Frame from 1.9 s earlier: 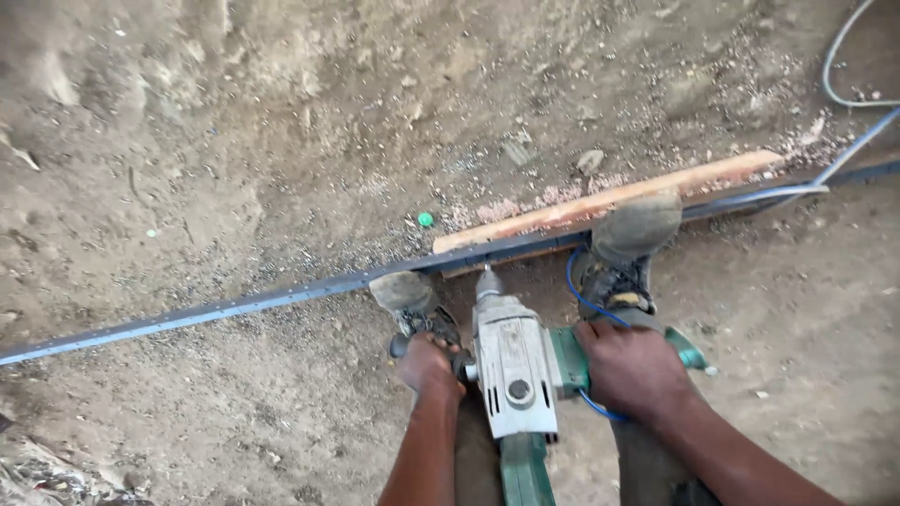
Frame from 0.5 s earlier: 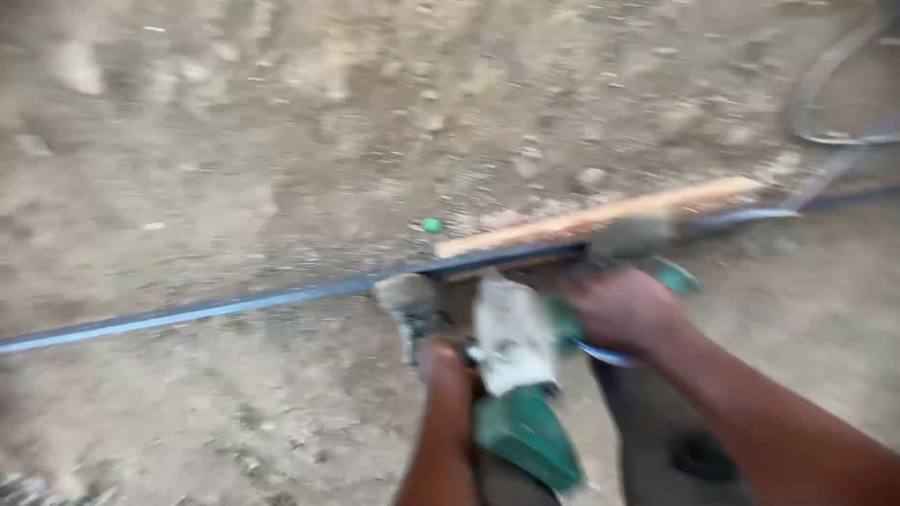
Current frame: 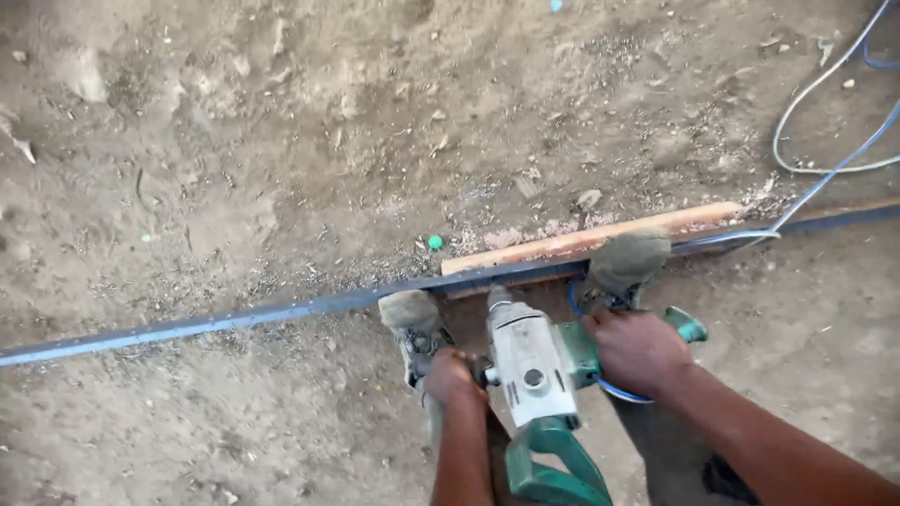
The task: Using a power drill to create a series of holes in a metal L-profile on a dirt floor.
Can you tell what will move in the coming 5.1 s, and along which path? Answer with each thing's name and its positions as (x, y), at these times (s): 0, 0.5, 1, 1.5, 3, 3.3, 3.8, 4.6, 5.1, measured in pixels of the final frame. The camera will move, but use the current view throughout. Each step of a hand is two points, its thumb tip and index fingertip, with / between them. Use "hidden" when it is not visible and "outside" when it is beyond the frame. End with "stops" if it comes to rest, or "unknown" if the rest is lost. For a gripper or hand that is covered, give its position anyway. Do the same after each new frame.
grey and green power drill: (532, 368) (514, 418) (477, 408) (482, 403) (472, 389) (475, 385) (478, 380) (481, 388) (472, 385)
left hand: (454, 360)/(467, 363) (428, 369)/(439, 378) (396, 368)/(406, 378) (395, 371)/(401, 375) (389, 365)/(401, 368) (391, 363)/(408, 368) (403, 359)/(410, 366) (415, 378)/(424, 383) (411, 374)/(418, 376)
right hand: (612, 351)/(597, 332) (597, 422)/(572, 388) (558, 418)/(539, 389) (562, 406)/(545, 378) (540, 367)/(540, 360) (541, 370)/(541, 361) (545, 370)/(544, 361) (534, 371)/(527, 360) (536, 371)/(532, 361)

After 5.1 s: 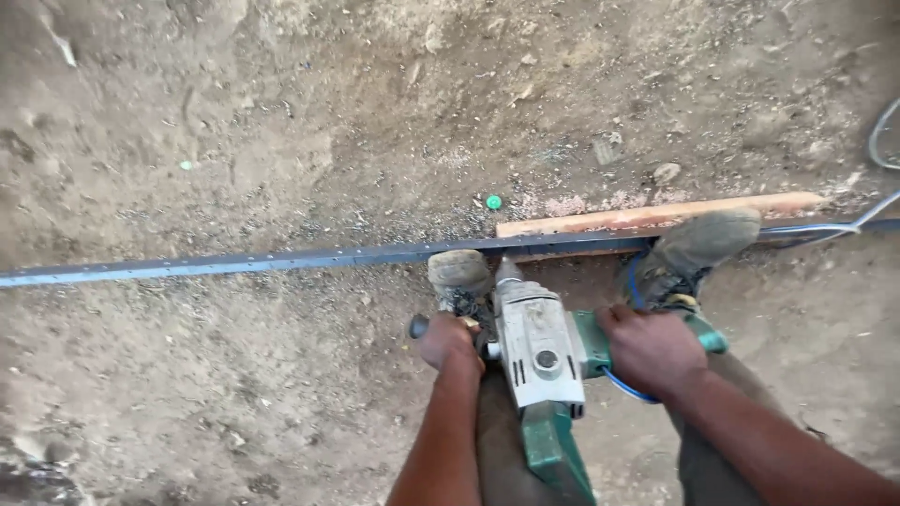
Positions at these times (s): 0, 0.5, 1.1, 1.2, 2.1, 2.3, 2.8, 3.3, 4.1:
grey and green power drill: (540, 351) (541, 345) (547, 347) (531, 351) (748, 474) (775, 479) outside outside (872, 446)
left hand: (466, 334)/(473, 337) (469, 329)/(473, 331) (472, 336)/(475, 339) (474, 335)/(478, 339) (644, 491)/(612, 494) (698, 504)/outside outside outside (850, 424)/(854, 448)
right hand: (623, 342)/(619, 332) (621, 321)/(620, 323) (623, 332)/(614, 324) (630, 333)/(619, 326) (809, 431)/(749, 383) (809, 429)/(763, 390) (749, 493)/(704, 435) outside/(749, 472) outside

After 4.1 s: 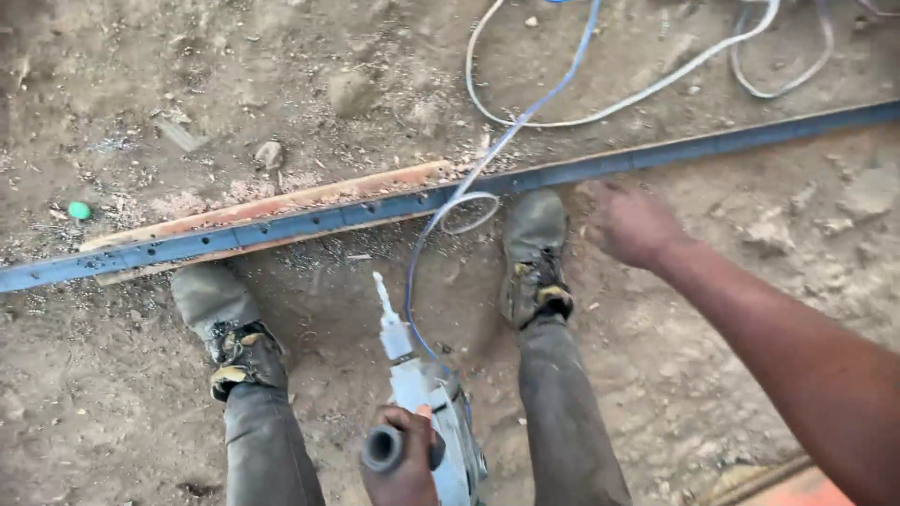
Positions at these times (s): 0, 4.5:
grey and green power drill: (439, 429) (307, 390)
long metal L-profile: (380, 211) (181, 262)
left hand: (420, 407)/(414, 436) (337, 372)/(329, 405)
right hand: (594, 227)/(578, 194) (309, 232)/(311, 234)

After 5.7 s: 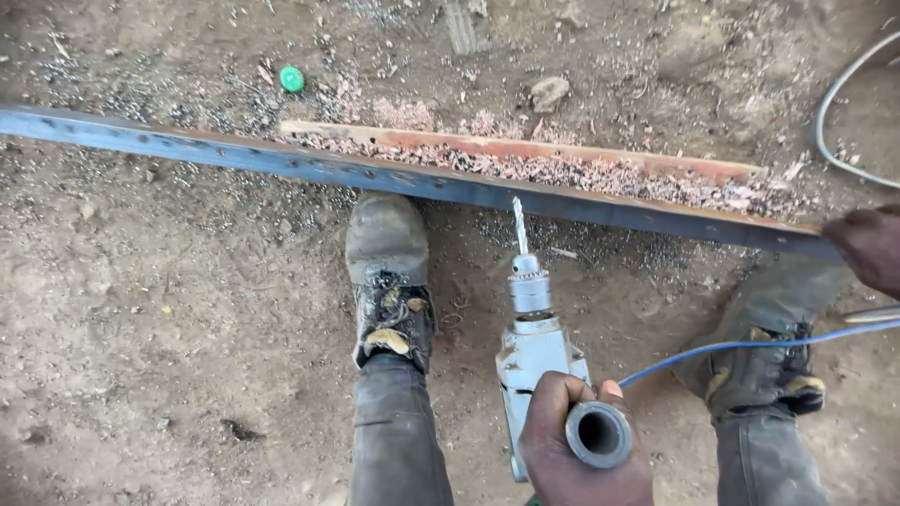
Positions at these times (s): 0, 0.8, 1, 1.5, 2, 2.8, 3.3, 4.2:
grey and green power drill: (543, 387) (534, 375) (520, 376) (515, 379) (525, 377) (572, 388) (557, 384) (562, 375)
long metal L-profile: hidden (439, 181) (417, 176) (400, 175) (402, 184) (436, 197) (434, 193) (422, 206)
left hand: (600, 380)/(590, 428) (598, 380)/(580, 422) (589, 378)/(570, 426) (587, 384)/(567, 426) (590, 379)/(577, 422) (631, 397)/(616, 441) (610, 394)/(594, 438) (630, 395)/(609, 436)

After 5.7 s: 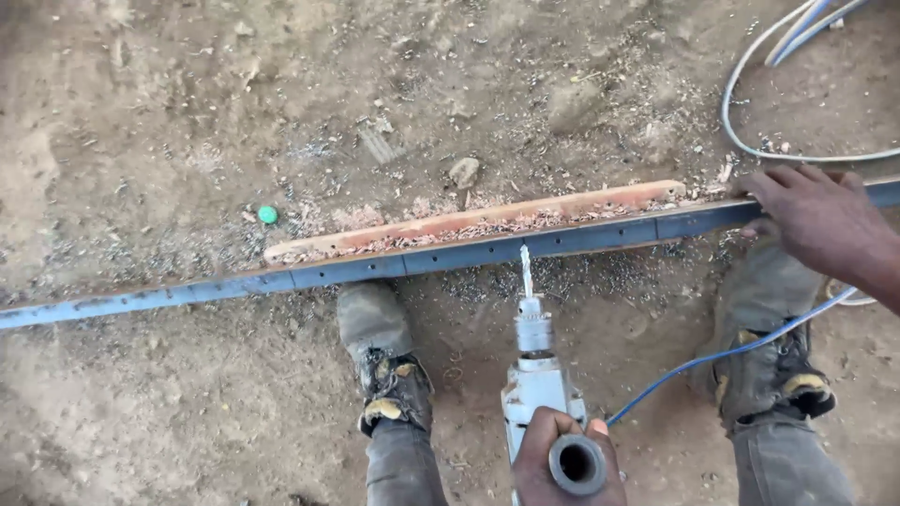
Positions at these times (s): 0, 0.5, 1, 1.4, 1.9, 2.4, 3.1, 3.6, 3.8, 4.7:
grey and green power drill: (540, 405) (525, 395) (584, 432) (812, 485) outside outside (837, 409) (833, 400) (836, 407) (860, 401)
left hand: (597, 424)/(572, 460) (579, 415)/(557, 456) (511, 400)/(501, 424) (581, 429)/(605, 477) (790, 480)/outside (649, 427)/(675, 450) (649, 269)/(657, 280) (654, 280)/(675, 289) (652, 292)/(666, 302) (654, 291)/(676, 303)
right hand: (738, 233)/(737, 193) (738, 229)/(741, 176) (642, 437)/(625, 432) outside outside outside outside outside outside outside

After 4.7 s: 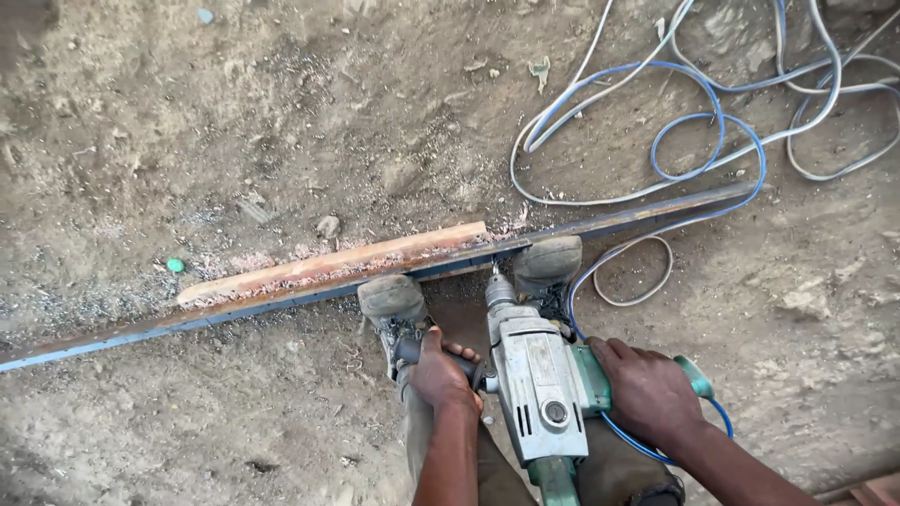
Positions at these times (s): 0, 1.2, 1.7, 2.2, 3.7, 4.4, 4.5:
grey and green power drill: (540, 391) (545, 365) (545, 362) (550, 346) (484, 392) (487, 392) (486, 381)
left hand: (437, 331)/(444, 341) (437, 329)/(448, 340) (436, 333)/(445, 341) (455, 332)/(454, 332) (390, 345)/(387, 354) (391, 350)/(398, 359) (389, 344)/(398, 350)
right hand: (616, 384)/(593, 340) (617, 353)/(614, 341) (626, 351)/(622, 338) (620, 333)/(610, 312) (555, 394)/(537, 357) (554, 372)/(551, 356) (554, 366)/(547, 346)

